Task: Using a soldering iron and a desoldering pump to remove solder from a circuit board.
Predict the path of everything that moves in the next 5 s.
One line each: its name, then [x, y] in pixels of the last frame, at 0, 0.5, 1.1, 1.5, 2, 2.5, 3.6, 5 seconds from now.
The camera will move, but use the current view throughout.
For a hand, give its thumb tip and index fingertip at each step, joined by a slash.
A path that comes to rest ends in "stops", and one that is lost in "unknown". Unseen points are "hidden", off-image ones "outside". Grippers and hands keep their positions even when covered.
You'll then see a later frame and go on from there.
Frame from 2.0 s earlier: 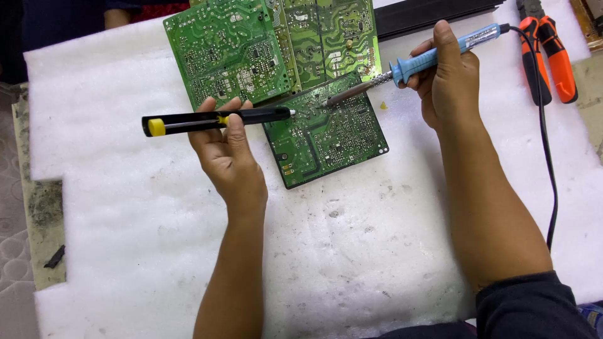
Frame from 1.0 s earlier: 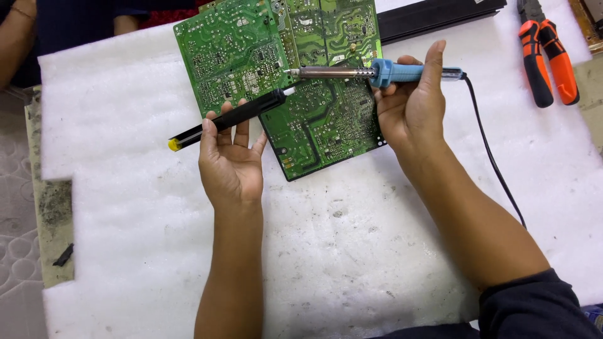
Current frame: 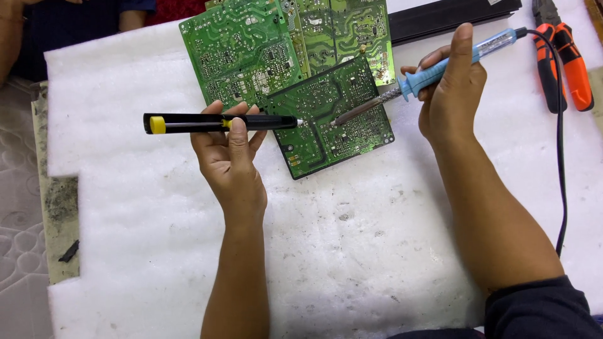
blue soldering iron: [422, 79] [407, 82] [401, 88] [405, 89] [423, 81] [413, 81] [427, 69] [429, 69]
black and yellow desoldering pump: [223, 122] [222, 123] [206, 125] [211, 126] [224, 123] [224, 125] [236, 123] [223, 122]
left hand: [236, 123]/[219, 107] [238, 124]/[217, 107] [227, 125]/[201, 108] [231, 126]/[207, 108] [245, 124]/[223, 105] [243, 126]/[223, 105] [256, 127]/[240, 109] [248, 124]/[227, 107]
right hand: [467, 31]/[425, 69] [446, 41]/[410, 71] [436, 48]/[401, 80] [438, 45]/[405, 80] [468, 36]/[425, 67] [451, 34]/[415, 66] [474, 22]/[434, 60] [484, 25]/[440, 61]

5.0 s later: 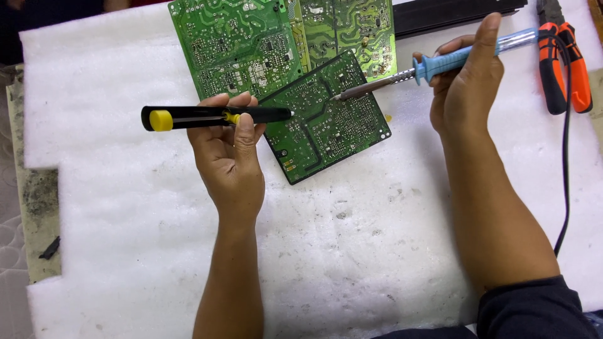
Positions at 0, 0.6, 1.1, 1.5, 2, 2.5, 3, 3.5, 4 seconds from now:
blue soldering iron: [435, 66] [440, 66] [434, 64] [441, 63] [413, 71] [403, 79] [429, 70] [427, 73] [418, 82]
black and yellow desoldering pump: [220, 117] [211, 117] [226, 110] [235, 105] [227, 107] [200, 115] [228, 115] [234, 111] [253, 112]
left hand: [246, 118]/[224, 100] [231, 120]/[212, 101] [203, 115]/[203, 109] [213, 110]/[214, 102] [205, 112]/[205, 104] [203, 113]/[187, 101] [246, 118]/[223, 98] [252, 116]/[232, 96] [271, 118]/[251, 96]
right hand: [496, 22]/[446, 57] [508, 21]/[453, 56] [492, 22]/[444, 51] [501, 20]/[449, 54] [463, 34]/[418, 60] [439, 35]/[408, 67] [466, 28]/[435, 59] [461, 32]/[439, 59] [453, 56]/[441, 68]

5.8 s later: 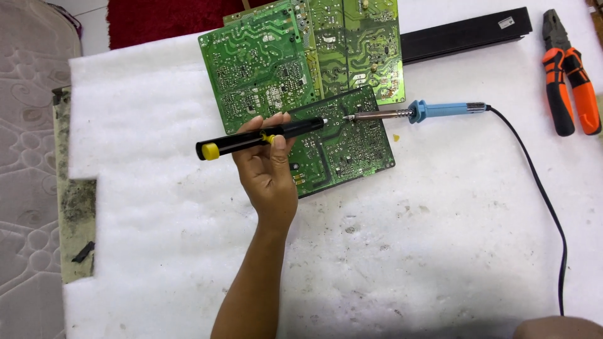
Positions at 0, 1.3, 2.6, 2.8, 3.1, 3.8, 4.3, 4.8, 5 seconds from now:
blue soldering iron: [422, 111] [439, 67] [450, 94] [439, 99] [429, 95] [434, 92] [448, 92] [445, 95] [455, 96]
black and yellow desoldering pump: [262, 137] [266, 125] [268, 138] [271, 139] [250, 138] [256, 136] stops
left hand: [275, 137]/[258, 118] [254, 128]/[248, 116] [289, 143]/[268, 122] [291, 143]/[271, 122] [273, 142]/[251, 121] [274, 139]/[254, 119] [275, 139]/[254, 119] [280, 139]/[260, 119] [279, 140]/[259, 120]
right hand: outside [444, 35]/[441, 67] [455, 70]/[444, 90] [445, 72]/[435, 93] [438, 73]/[425, 92] [447, 71]/[429, 87] [463, 65]/[445, 87] [463, 68]/[444, 88] [471, 66]/[457, 89]

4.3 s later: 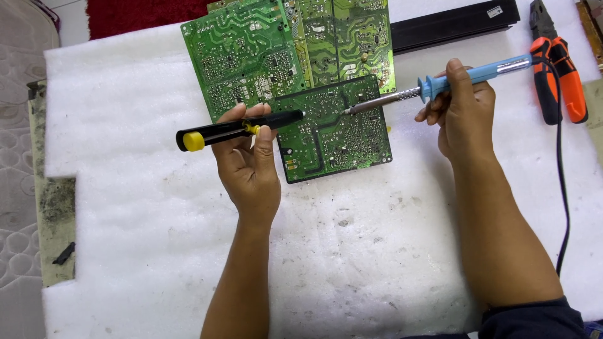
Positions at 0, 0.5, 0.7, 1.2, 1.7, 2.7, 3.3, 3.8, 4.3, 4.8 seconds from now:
blue soldering iron: [439, 86] [437, 88] [446, 90] [459, 84] [450, 87] [410, 103] [433, 96] [437, 93] [419, 97] [388, 104]
black and yellow desoldering pump: [242, 127] [247, 128] [247, 128] [248, 130] [256, 135] [228, 131] [231, 129] [235, 129] [213, 133] [208, 132]
left hand: [266, 133]/[243, 112] [270, 132]/[250, 112] [269, 133]/[249, 113] [270, 133]/[251, 113] [279, 140]/[260, 117] [244, 132]/[229, 113] [246, 130]/[230, 114] [251, 132]/[235, 115] [231, 132]/[212, 116] [227, 129]/[208, 116]
right hand: [453, 60]/[436, 82] [454, 63]/[435, 83] [461, 61]/[448, 84] [476, 56]/[461, 81] [463, 59]/[448, 83] [416, 78]/[407, 98] [441, 71]/[430, 91] [444, 68]/[432, 90] [436, 71]/[416, 93] [408, 86]/[384, 97]

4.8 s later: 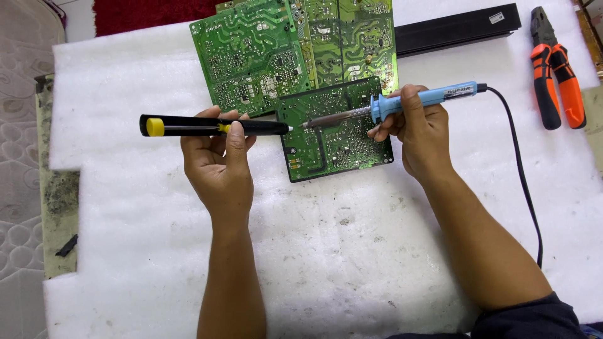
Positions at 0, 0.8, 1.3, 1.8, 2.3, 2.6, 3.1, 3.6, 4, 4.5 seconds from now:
blue soldering iron: [392, 105] [404, 101] [412, 96] [410, 96] [411, 94] [416, 84] [403, 105] [403, 110] [391, 119] [392, 119]
black and yellow desoldering pump: [217, 127] [213, 128] [210, 123] [217, 127] [259, 125] [267, 123] [218, 127] [224, 125] stops
small dark green circuit board: [335, 129] [335, 129] [335, 129] [335, 129] [336, 124] [337, 120] stops
left hand: [235, 125]/[217, 112] [228, 125]/[211, 113] [228, 122]/[210, 107] [226, 124]/[213, 112] [235, 129]/[239, 119] [243, 125]/[245, 115] [228, 125]/[211, 112] [243, 125]/[224, 112] [246, 125]/[226, 112] [248, 127]/[228, 112]
right hand: [411, 88]/[388, 98] [421, 83]/[397, 96] [427, 75]/[405, 92] [433, 80]/[407, 89] [454, 85]/[418, 98] [455, 72]/[421, 89] [426, 89]/[404, 97] [423, 94]/[402, 102] [406, 102]/[390, 113] [410, 100]/[391, 112]

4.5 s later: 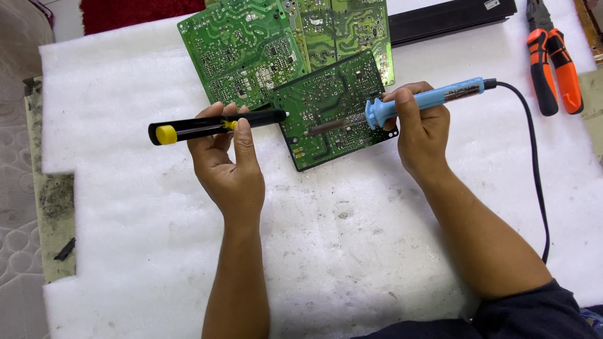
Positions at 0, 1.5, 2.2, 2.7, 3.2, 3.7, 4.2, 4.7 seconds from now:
blue soldering iron: [388, 110] [447, 81] [416, 93] [422, 93] [388, 101] [389, 98] [391, 101] [417, 96]
black and yellow desoldering pump: [220, 124] [257, 116] [256, 115] [228, 123] [210, 123] [207, 123] [207, 124] [232, 126]
left hand: [242, 123]/[221, 109] [238, 119]/[238, 111] [242, 119]/[238, 109] [243, 124]/[225, 105] [214, 122]/[203, 106] [226, 125]/[202, 106] [229, 125]/[205, 107] [248, 131]/[233, 109]
right hand: [406, 90]/[387, 102] [468, 53]/[446, 76] [433, 65]/[416, 87] [438, 64]/[418, 88] [404, 84]/[388, 94] [405, 82]/[388, 92] [405, 83]/[388, 93] [431, 68]/[415, 89]

